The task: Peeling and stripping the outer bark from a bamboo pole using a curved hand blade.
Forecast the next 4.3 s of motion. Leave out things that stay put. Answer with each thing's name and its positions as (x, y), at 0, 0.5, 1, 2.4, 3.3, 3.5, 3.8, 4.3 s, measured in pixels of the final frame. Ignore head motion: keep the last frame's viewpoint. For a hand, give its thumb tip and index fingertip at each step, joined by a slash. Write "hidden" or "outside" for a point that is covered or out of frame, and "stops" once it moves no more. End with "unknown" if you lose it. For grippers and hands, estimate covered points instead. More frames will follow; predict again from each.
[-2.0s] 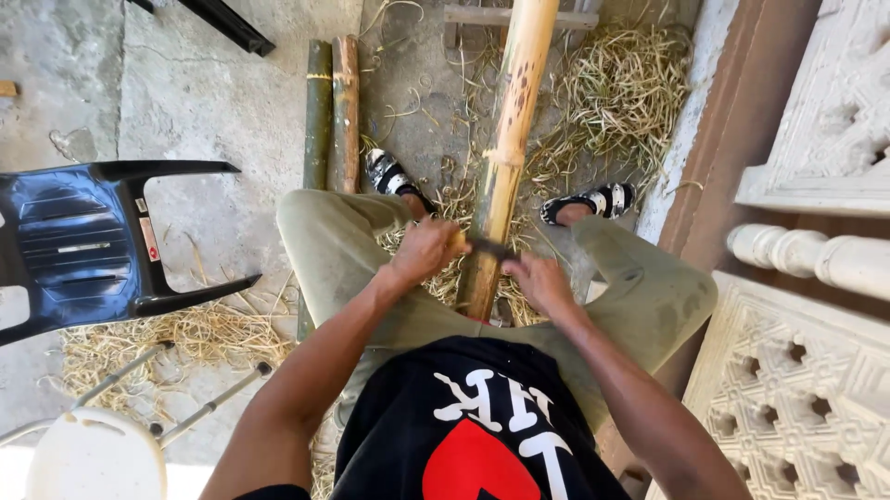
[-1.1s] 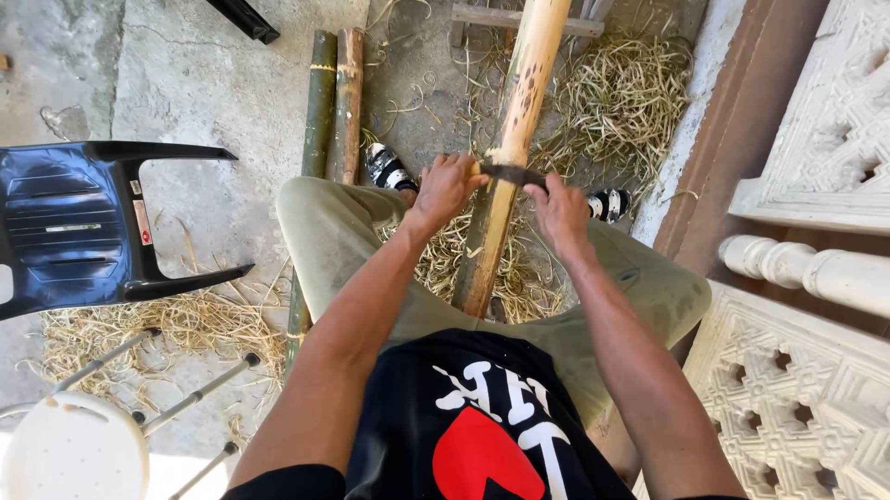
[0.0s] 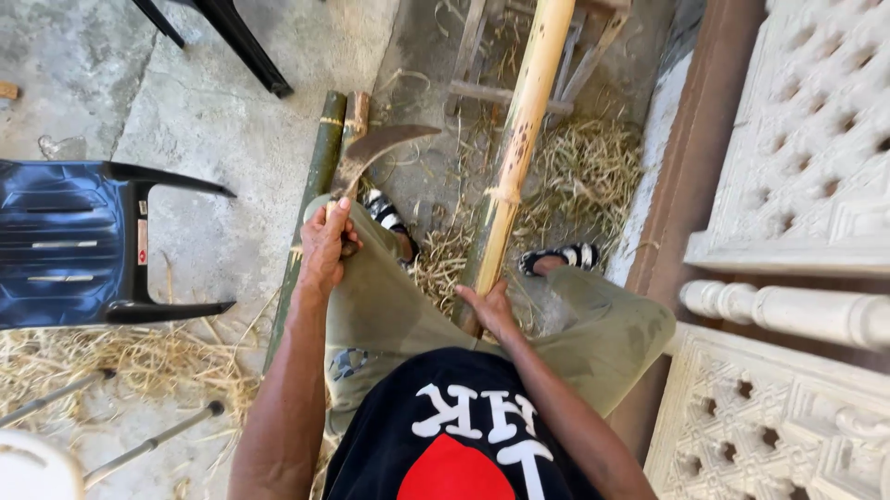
curved hand blade: (356, 161) (341, 154) (337, 157) (409, 166) (484, 185) stops
partly peeled bamboo pole: (512, 167) (518, 140) (518, 140) (518, 177) (518, 193) stops
left hand: (345, 202)/(345, 213) (335, 194)/(339, 205) (330, 194)/(333, 206) (405, 203)/(406, 208) (481, 192)/(473, 211) (485, 190)/(473, 210) (486, 201)/(470, 221) (483, 192)/(472, 211)
right hand: (460, 288)/(495, 282) (492, 307)/(488, 300) (497, 308)/(499, 304) (473, 258)/(497, 253) (543, 162)/(542, 170) (546, 162)/(545, 172) stops

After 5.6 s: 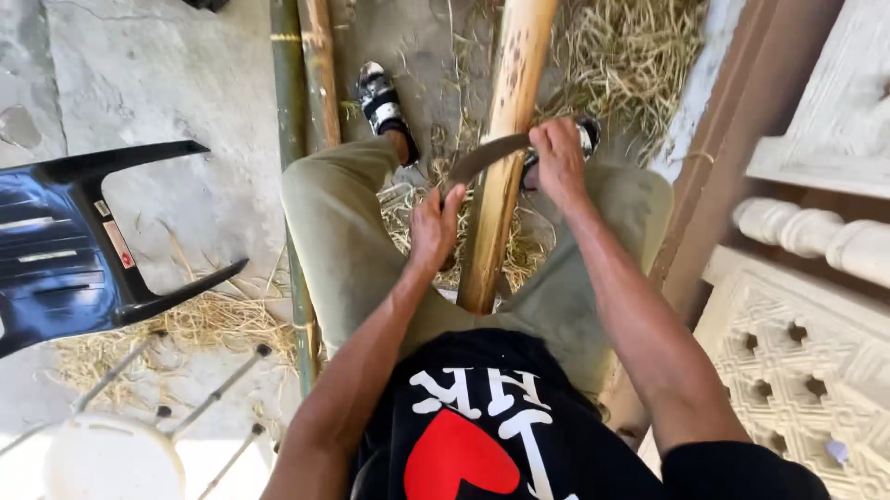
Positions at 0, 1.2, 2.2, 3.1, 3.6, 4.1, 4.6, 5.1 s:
curved hand blade: (462, 171) (475, 167) (475, 172) (473, 144) (467, 144) (470, 147) (467, 152) (464, 144)
left hand: (459, 204)/(451, 223) (473, 182)/(461, 199) (473, 186)/(458, 208) (471, 157)/(452, 183) (461, 160)/(456, 178) (466, 168)/(456, 186) (462, 172)/(453, 194) (468, 155)/(454, 177)
right hand: (533, 149)/(540, 162) (546, 132)/(550, 144) (547, 142)/(547, 154) (548, 116)/(555, 126) (542, 117)/(548, 132) (544, 122)/(550, 132) (541, 126)/(546, 137) (539, 116)/(551, 132)

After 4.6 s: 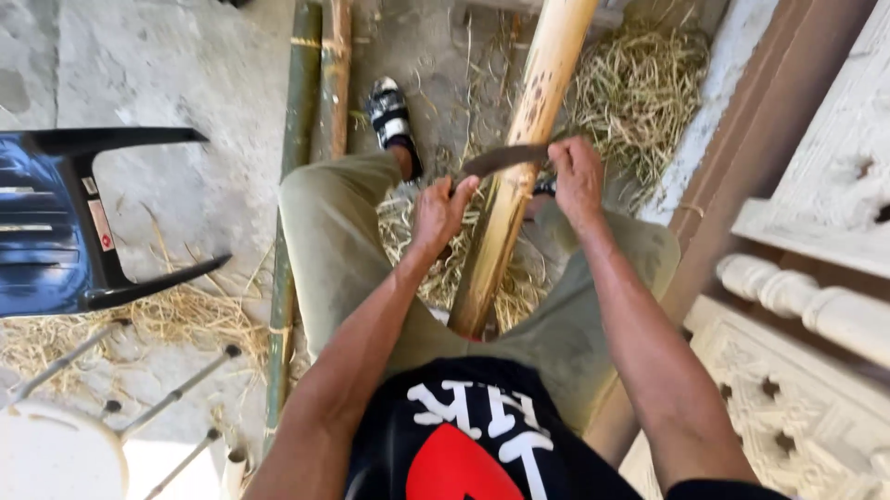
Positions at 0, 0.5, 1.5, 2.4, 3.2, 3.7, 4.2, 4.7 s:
curved hand blade: (476, 167) (474, 159) (478, 171) (483, 175) (498, 165) (491, 159) (487, 125) (507, 245)
left hand: (470, 186)/(457, 207) (478, 170)/(460, 189) (470, 184)/(457, 201) (483, 182)/(458, 202) (498, 180)/(475, 197) (486, 180)/(467, 200) (486, 165)/(475, 183) (488, 241)/(488, 240)
right hand: (552, 150)/(554, 161) (551, 140)/(560, 157) (545, 151)/(548, 165) (554, 157)/(558, 166) (562, 156)/(561, 167) (556, 154)/(552, 170) (608, 172)/(597, 176) (558, 209)/(541, 225)

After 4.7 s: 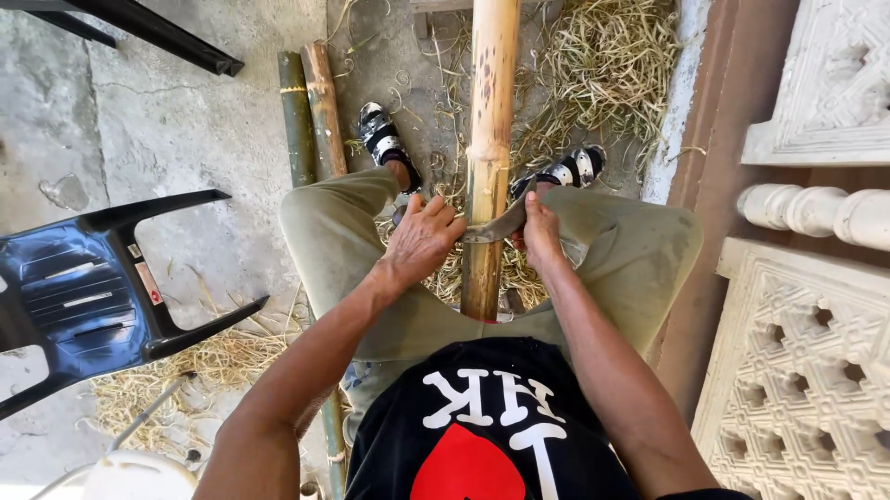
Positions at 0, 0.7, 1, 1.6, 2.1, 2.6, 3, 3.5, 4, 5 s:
curved hand blade: (481, 233) (476, 219) (477, 181) (477, 162) (477, 164) (480, 167) (478, 166) (473, 217) (473, 193) (476, 182)
left hand: (453, 230)/(452, 230) (447, 192)/(444, 191) (450, 151)/(449, 149) (456, 135)/(452, 135) (450, 138)/(449, 136) (461, 137)/(457, 136) (451, 143)/(451, 140) (441, 195)/(445, 188) (449, 167)/(449, 165) (454, 156)/(451, 156)
right hand: (532, 191)/(520, 211) (546, 190)/(527, 200) (553, 149)/(533, 164) (553, 128)/(532, 149) (552, 131)/(530, 147) (554, 127)/(535, 150) (551, 127)/(533, 152) (546, 172)/(526, 191) (549, 158)/(529, 172) (548, 154)/(526, 167)

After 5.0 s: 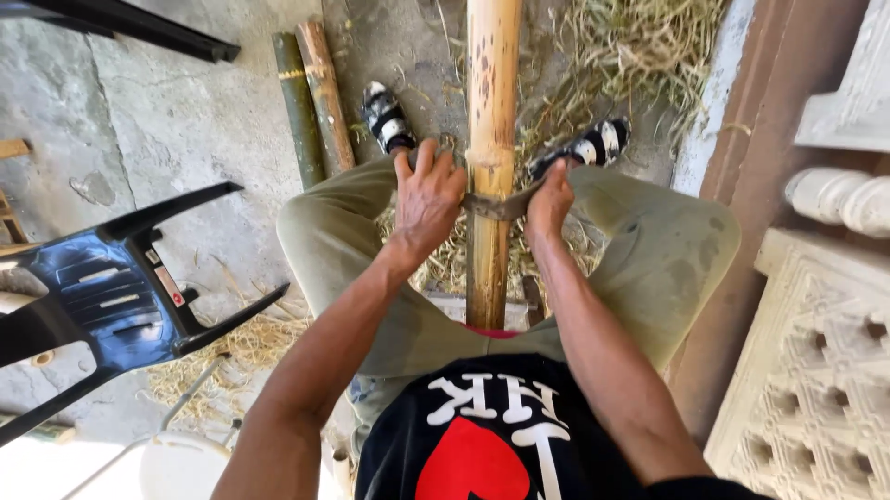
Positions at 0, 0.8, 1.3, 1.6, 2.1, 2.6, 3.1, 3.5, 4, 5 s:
curved hand blade: (484, 207) (486, 196) (477, 251) (485, 207) (479, 236) (485, 191) (474, 154) (397, 188) (363, 231) (405, 216)
partly peeled bamboo pole: (491, 158) (491, 158) (491, 158) (491, 158) (491, 158) (491, 158) (491, 158) (475, 167) (477, 167) (495, 154)
left hand: (456, 188)/(453, 189) (456, 173)/(457, 173) (445, 233)/(447, 228) (456, 189)/(453, 187) (445, 220)/(446, 211) (449, 177)/(450, 177) (438, 146)/(433, 146) (394, 214)/(380, 215) (382, 216)/(381, 225) (400, 247)/(417, 265)
right hand: (563, 168)/(539, 183) (570, 149)/(547, 168) (562, 199)/(543, 216) (575, 163)/(551, 179) (567, 181)/(549, 191) (572, 132)/(557, 161) (574, 102)/(557, 125) (454, 211)/(499, 176) (465, 207)/(491, 190) (506, 217)/(515, 204)

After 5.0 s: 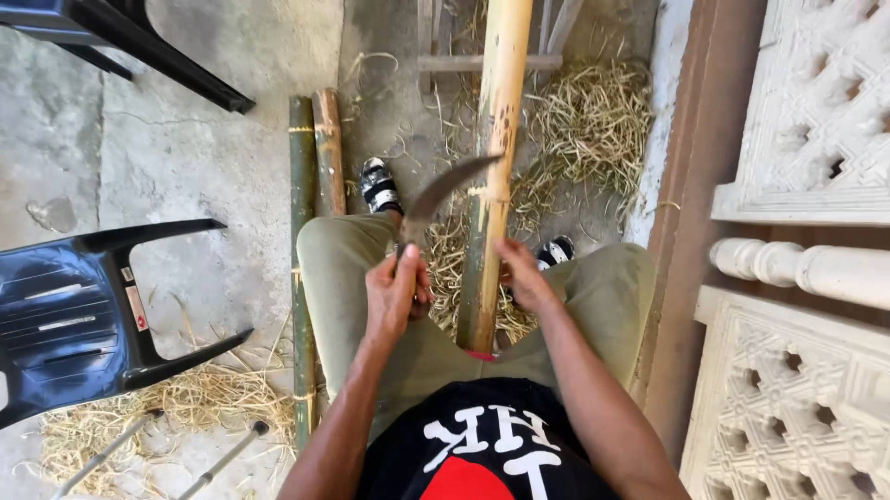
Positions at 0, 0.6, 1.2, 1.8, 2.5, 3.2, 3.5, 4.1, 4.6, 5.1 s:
curved hand blade: (419, 217) (442, 224) (444, 226) (446, 228) (441, 246) (435, 252) (443, 226) (442, 247) (484, 222) (463, 234)
partly peeled bamboo pole: (494, 178) (519, 173) stops
left hand: (412, 243)/(423, 263) (442, 242)/(446, 265) (451, 233)/(447, 251) (455, 234)/(445, 252) (446, 256)/(444, 274) (442, 264)/(442, 286) (450, 235)/(450, 257) (449, 255)/(447, 279) (482, 231)/(461, 238) (477, 251)/(438, 238)
right hand: (496, 238)/(502, 230) (431, 183)/(445, 194) (443, 174)/(457, 200) (448, 174)/(457, 201) (440, 198)/(451, 227) (429, 207)/(444, 233) (441, 177)/(455, 205) (438, 200)/(455, 224) (566, 201)/(550, 208) (521, 209)/(516, 221)

